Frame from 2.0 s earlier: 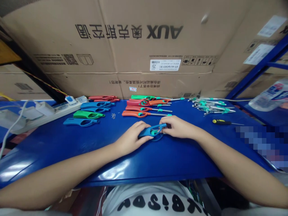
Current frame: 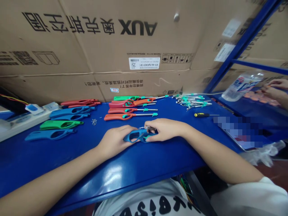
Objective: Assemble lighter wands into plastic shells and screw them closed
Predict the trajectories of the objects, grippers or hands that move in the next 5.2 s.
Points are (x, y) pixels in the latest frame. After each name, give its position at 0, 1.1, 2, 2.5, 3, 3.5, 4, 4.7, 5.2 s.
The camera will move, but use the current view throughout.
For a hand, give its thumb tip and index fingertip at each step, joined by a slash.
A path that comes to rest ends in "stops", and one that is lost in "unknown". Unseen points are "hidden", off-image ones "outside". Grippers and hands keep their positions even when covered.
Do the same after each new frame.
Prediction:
blue lighter shell: (135, 136) (119, 145) (68, 114) (59, 119) stops
metal lighter wand with wires: (149, 130) (179, 98) hidden hidden hidden hidden hidden hidden hidden
orange lighter shell: (120, 117) (120, 117) (134, 133) (136, 141) (136, 142) (136, 140) (134, 133) (120, 125) (106, 117)
metal lighter wand with wires: hidden hidden hidden hidden hidden hidden hidden (141, 128) (150, 112)
left hand: (138, 139)/(138, 132) (105, 148)/(119, 145) (64, 117)/(73, 107) (137, 147)/(138, 140) (137, 145)/(137, 139) (138, 145)/(136, 138) (137, 139)/(137, 132) (132, 135)/(127, 129) (119, 120)/(114, 122)
right hand: (147, 138)/(150, 133) (180, 102)/(174, 98) (145, 138)/(146, 132) (145, 147)/(144, 139) (142, 146)/(145, 138) (142, 146)/(143, 138) (141, 140)/(144, 130) (143, 126)/(144, 129) (151, 111)/(154, 115)

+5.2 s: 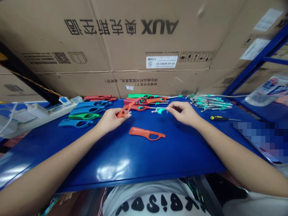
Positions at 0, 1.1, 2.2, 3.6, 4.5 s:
orange lighter shell: (124, 112) (128, 131) (87, 113) (81, 114) (81, 114)
orange shell half: (147, 134) (130, 135) hidden hidden hidden
metal lighter wand with wires: (164, 110) (208, 96) hidden hidden hidden
red lighter shell: (136, 108) (136, 108) (149, 127) (150, 132) (143, 125)
left hand: (134, 115)/(129, 117) (125, 135)/(128, 133) (88, 110)/(91, 107) (150, 137)/(150, 130) (145, 130)/(142, 126)
right hand: (165, 109)/(167, 113) (205, 97)/(201, 98) (162, 132)/(161, 125) (154, 139)/(153, 131) (156, 120)/(156, 122)

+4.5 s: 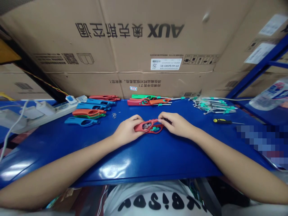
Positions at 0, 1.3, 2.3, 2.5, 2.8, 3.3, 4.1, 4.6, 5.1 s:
red lighter shell: (146, 125) (147, 125) (125, 124) (104, 106) (95, 98) stops
metal lighter wand with wires: (158, 125) (174, 126) (187, 97) hidden hidden hidden hidden hidden hidden
orange lighter shell: (158, 102) (158, 102) (158, 102) (157, 101) (156, 103) (147, 127) (153, 137) (153, 138) (153, 130)
left hand: (147, 130)/(145, 126) (150, 133)/(150, 120) (112, 127)/(124, 124) (99, 110)/(105, 105) (90, 98)/(96, 94) (144, 130)/(147, 123) (151, 140)/(151, 136) (151, 141)/(151, 136) (151, 136)/(151, 130)
right hand: (159, 121)/(159, 123) (155, 128)/(156, 126) (186, 100)/(184, 95) (164, 105)/(163, 100) (161, 107)/(161, 103) (155, 132)/(155, 125) (157, 143)/(159, 136) (157, 143)/(158, 137) (158, 137)/(158, 128)

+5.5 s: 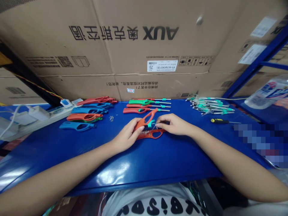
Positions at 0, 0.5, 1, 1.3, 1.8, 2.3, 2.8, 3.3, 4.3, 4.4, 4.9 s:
orange lighter shell: (145, 121) (140, 127) (130, 111) (138, 120) (143, 131) (145, 131) (139, 126) (132, 130) (100, 97) (99, 97) (94, 98)
orange shell half: (149, 135) (149, 135) (149, 135) (149, 135) (150, 137) (140, 143) (138, 129) (132, 132) hidden hidden hidden
metal lighter wand with wires: (156, 125) (155, 122) (163, 103) (152, 128) (154, 134) (200, 98) (200, 100) (202, 99) hidden hidden hidden
red lighter shell: (135, 110) (135, 110) (135, 110) (135, 110) (135, 110) (135, 110) (135, 110) (135, 110) (149, 122) (153, 126) (154, 137)
left hand: (144, 127)/(146, 123) (146, 133)/(142, 130) (142, 116)/(140, 119) (149, 127)/(150, 124) (145, 138)/(150, 129) (145, 139)/(149, 124) (133, 134)/(143, 122) (125, 132)/(134, 125) (99, 98)/(102, 95) unknown
right hand: (156, 125)/(157, 128) (156, 123)/(156, 126) (162, 110)/(168, 114) (153, 130)/(152, 125) (157, 134)/(156, 134) (199, 98)/(199, 98) (204, 101)/(198, 98) (202, 102)/(203, 98) (181, 123)/(175, 123) (181, 127)/(174, 124) (158, 145)/(159, 136)

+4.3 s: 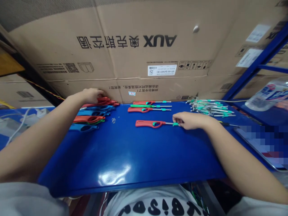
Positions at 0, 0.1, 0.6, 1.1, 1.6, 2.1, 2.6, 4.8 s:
red lighter shell: (150, 124) (154, 128) (154, 139) (150, 136) (137, 122) (131, 117) (145, 127) (93, 115)
red shell half: hidden hidden hidden hidden (149, 135) (149, 135) (152, 134) (93, 120)
metal lighter wand with wires: hidden hidden hidden hidden (157, 127) (164, 116) (170, 111) hidden
red lighter shell: (140, 110) (140, 110) (140, 110) (140, 110) (140, 110) (140, 110) (140, 110) (150, 138)
right hand: (181, 125)/(175, 126) (181, 130)/(174, 126) (158, 147)/(159, 138) (157, 144)/(156, 133) (158, 128)/(160, 129) (163, 119)/(168, 121) (174, 112)/(174, 113) (160, 144)/(159, 134)

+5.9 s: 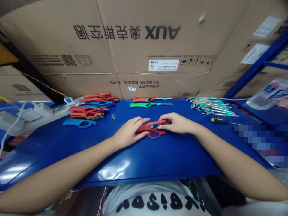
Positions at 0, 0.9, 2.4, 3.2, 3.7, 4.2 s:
red lighter shell: (149, 126) (136, 116) (144, 129) (144, 131) (110, 117) hidden
red shell half: (151, 134) (151, 134) (147, 132) (145, 134) (111, 120) hidden
metal lighter wand with wires: hidden (156, 122) (170, 123) hidden hidden hidden
green lighter: (142, 105) (142, 105) (142, 105) (142, 105) (145, 113) (150, 124)
left hand: (149, 132)/(151, 120) (143, 124)/(141, 117) (143, 134)/(148, 125) (135, 134)/(145, 126) (101, 120)/(111, 117) unknown
right hand: (158, 128)/(160, 128) (159, 123)/(158, 126) (169, 124)/(170, 126) (180, 102)/(176, 97) (171, 117)/(170, 118) (157, 130)/(158, 123)

